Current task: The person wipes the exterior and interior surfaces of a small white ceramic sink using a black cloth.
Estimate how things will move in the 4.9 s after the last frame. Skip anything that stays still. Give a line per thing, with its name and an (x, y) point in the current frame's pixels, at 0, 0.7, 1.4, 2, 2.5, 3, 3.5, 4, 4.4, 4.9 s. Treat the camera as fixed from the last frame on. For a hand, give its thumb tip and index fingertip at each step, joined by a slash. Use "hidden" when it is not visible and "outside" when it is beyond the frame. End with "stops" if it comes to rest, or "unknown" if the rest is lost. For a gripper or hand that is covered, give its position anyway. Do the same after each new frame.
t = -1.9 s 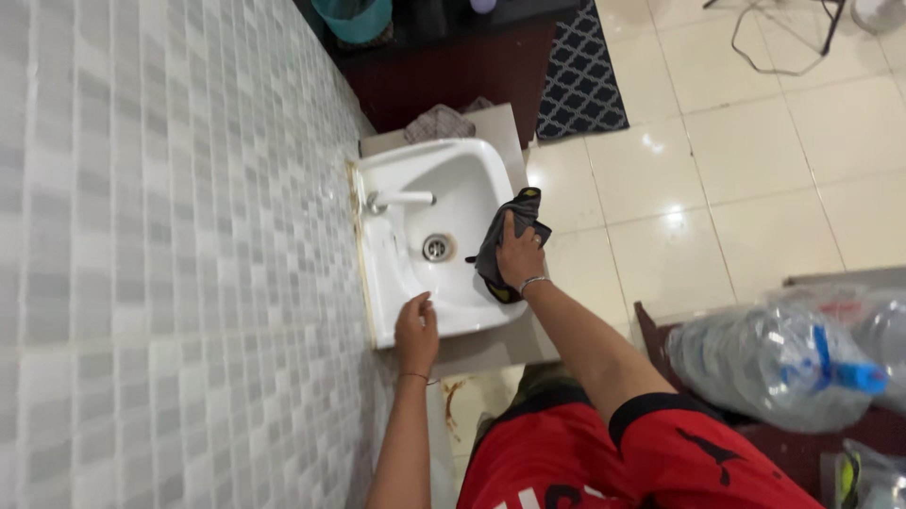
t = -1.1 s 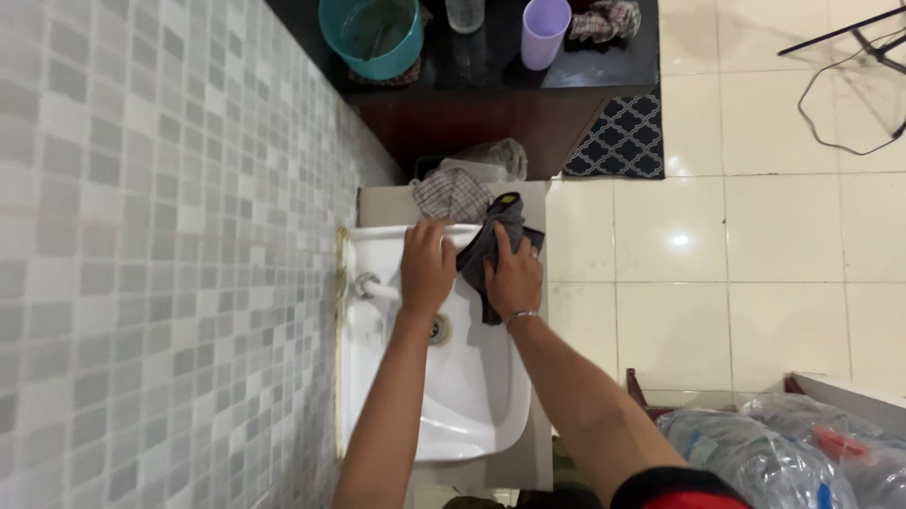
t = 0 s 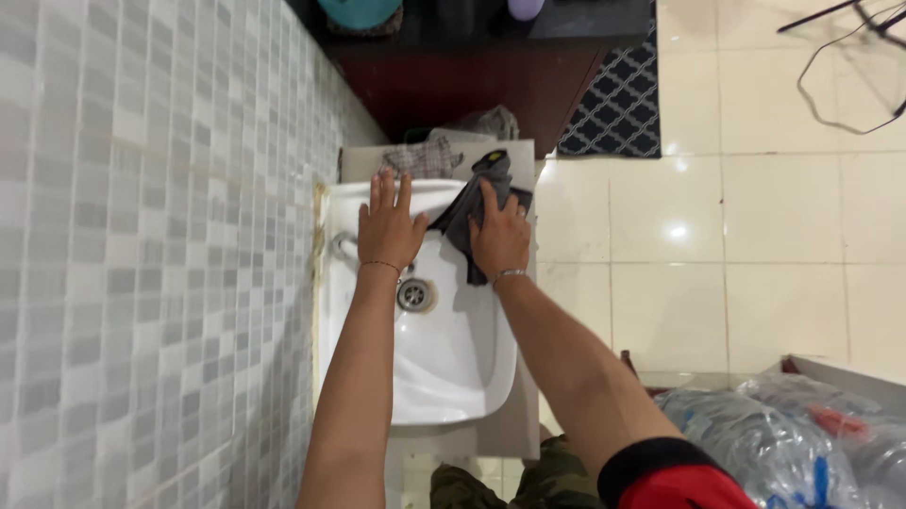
black cleaning cloth: (480, 213) (492, 286) (494, 266) (484, 241) (490, 325) (493, 312) (480, 225) (496, 283) (492, 299) (484, 220)
left hand: (422, 211)/(403, 176) (375, 263)/(348, 228) (390, 285)/(352, 247) (384, 272)/(347, 230) (382, 268)/(342, 230) (366, 277)/(344, 239) (377, 275)/(347, 232) (375, 273)/(351, 230) (364, 266)/(345, 230) (369, 279)/(352, 243)
right hand: (472, 220)/(485, 178) (483, 303)/(495, 262) (481, 272)/(508, 227) (479, 250)/(475, 214) (481, 347)/(483, 322) (476, 324)/(482, 302) (473, 236)/(471, 217) (484, 301)/(484, 285) (479, 316)/(483, 294) (478, 237)/(479, 218)

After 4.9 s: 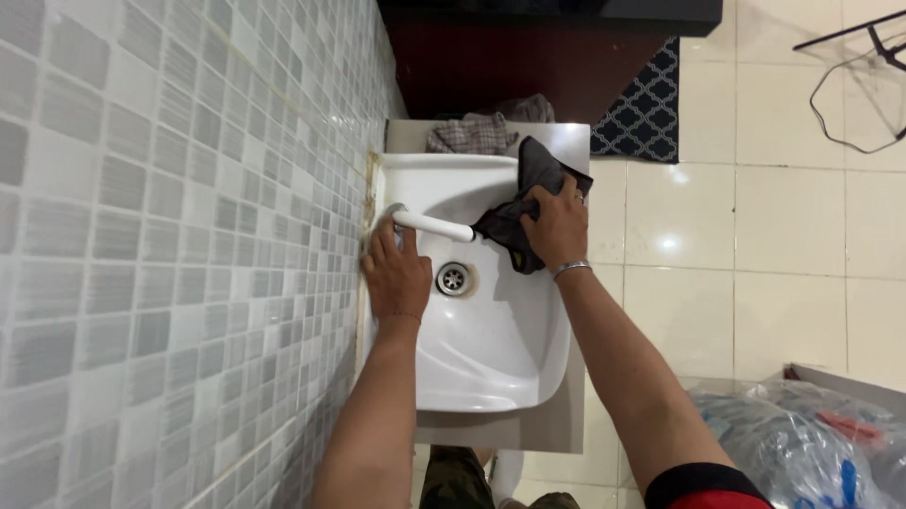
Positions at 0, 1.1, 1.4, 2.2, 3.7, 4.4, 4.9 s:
black cleaning cloth: (534, 202) (541, 292) (539, 317) (532, 188) (542, 236) (538, 205) (540, 325)
right hand: (526, 219)/(529, 200) (524, 312)/(536, 278) (524, 335)/(535, 302) (532, 200)/(548, 164) (527, 244)/(566, 199) (528, 221)/(559, 170) (527, 336)/(559, 300)

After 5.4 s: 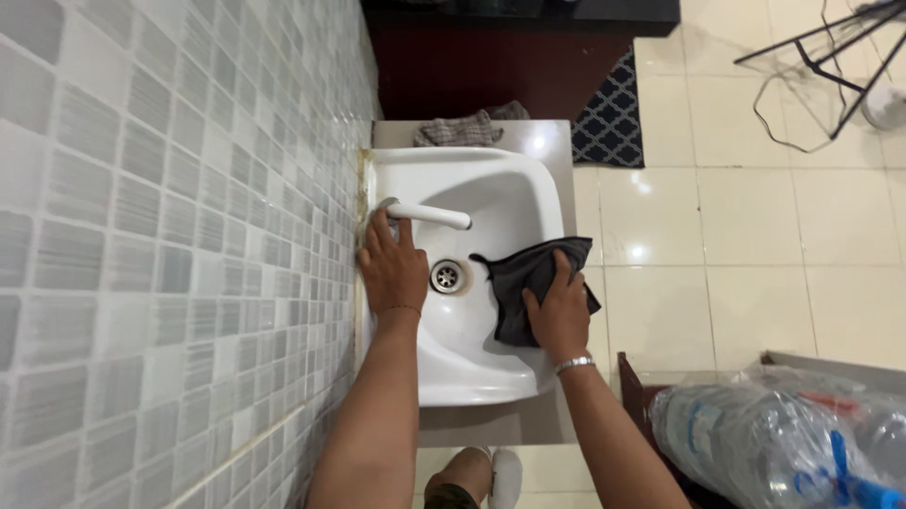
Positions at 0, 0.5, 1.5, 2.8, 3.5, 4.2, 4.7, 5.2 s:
black cleaning cloth: (539, 288) (529, 193) (544, 310) (526, 185) (534, 305) (510, 176) (545, 247) (537, 183)
left hand: (408, 247)/(397, 208) (411, 245)/(400, 208) (407, 240)/(397, 200) (408, 240)/(394, 202) (395, 248)/(381, 210) (405, 249)/(394, 209) (411, 238)/(398, 194) (466, 297)/(446, 268)
right hand: (525, 294)/(560, 252) (522, 197)/(550, 153) (532, 327)/(540, 287) (519, 198)/(550, 153) (519, 313)/(561, 265) (512, 186)/(517, 144) (531, 279)/(543, 232) (536, 207)/(525, 168)

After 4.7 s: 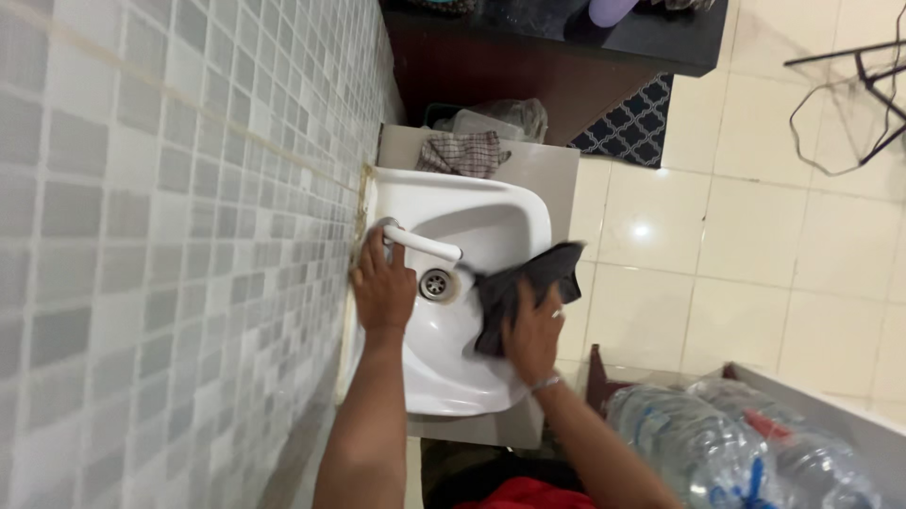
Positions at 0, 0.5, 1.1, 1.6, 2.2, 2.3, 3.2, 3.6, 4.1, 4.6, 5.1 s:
black cleaning cloth: (524, 294) (527, 235) (529, 237) (477, 376) (443, 393) (429, 386) (386, 275) (395, 351) (478, 398) (499, 296) (518, 235)
left hand: (398, 268)/(391, 229) (442, 330)/(427, 302) (514, 381)/(503, 355) (449, 503)/(445, 479) (401, 499)/(398, 476) (400, 493)/(397, 469) (357, 455)/(353, 427) (375, 484)/(377, 457) (406, 482)/(410, 457) (410, 336)/(410, 313) (400, 277)/(399, 243)
right hand: (505, 320)/(524, 281) (522, 256)/(518, 221) (525, 264)/(522, 246) (475, 402)/(475, 381) (425, 418)/(409, 393) (412, 409)/(394, 385) (377, 265)/(407, 236) (400, 354)/(399, 318) (479, 409)/(471, 377) (489, 294)/(520, 260) (509, 236)/(527, 191)

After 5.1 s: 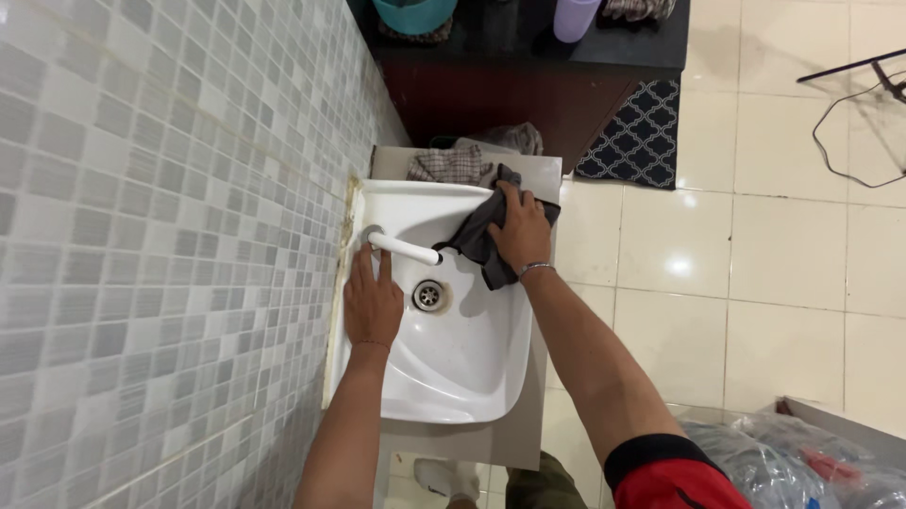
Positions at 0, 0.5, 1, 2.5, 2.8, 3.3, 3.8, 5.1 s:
black cleaning cloth: (500, 228) (504, 265) (496, 346) (503, 311) (503, 287) (491, 223) (497, 275) (488, 220)
left hand: (386, 280)/(381, 245) (387, 274)/(374, 233) stops
right hand: (491, 231)/(502, 182) (491, 275)/(533, 232) (489, 357)/(516, 317) (494, 324)/(516, 279) (492, 294)/(521, 243) (485, 223)/(501, 176) (489, 284)/(496, 241) (483, 222)/(490, 172)

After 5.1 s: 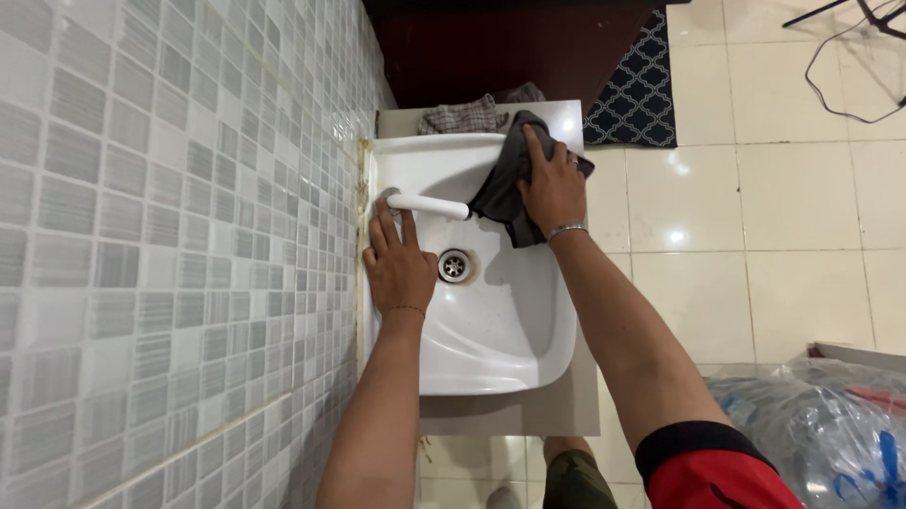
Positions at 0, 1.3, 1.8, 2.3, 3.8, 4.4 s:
black cleaning cloth: (527, 180) (542, 254) (534, 194) (532, 200) (477, 309) (489, 365)
left hand: (418, 251)/(398, 201) (413, 252)/(392, 200) (420, 251)/(401, 200) (421, 243)/(399, 195) (415, 239)/(395, 193) (407, 294)/(394, 260)
right hand: (520, 183)/(528, 125) (527, 265)/(532, 243) (521, 205)/(528, 185) (515, 218)/(518, 193) (468, 332)/(464, 320) (476, 407)/(464, 379)

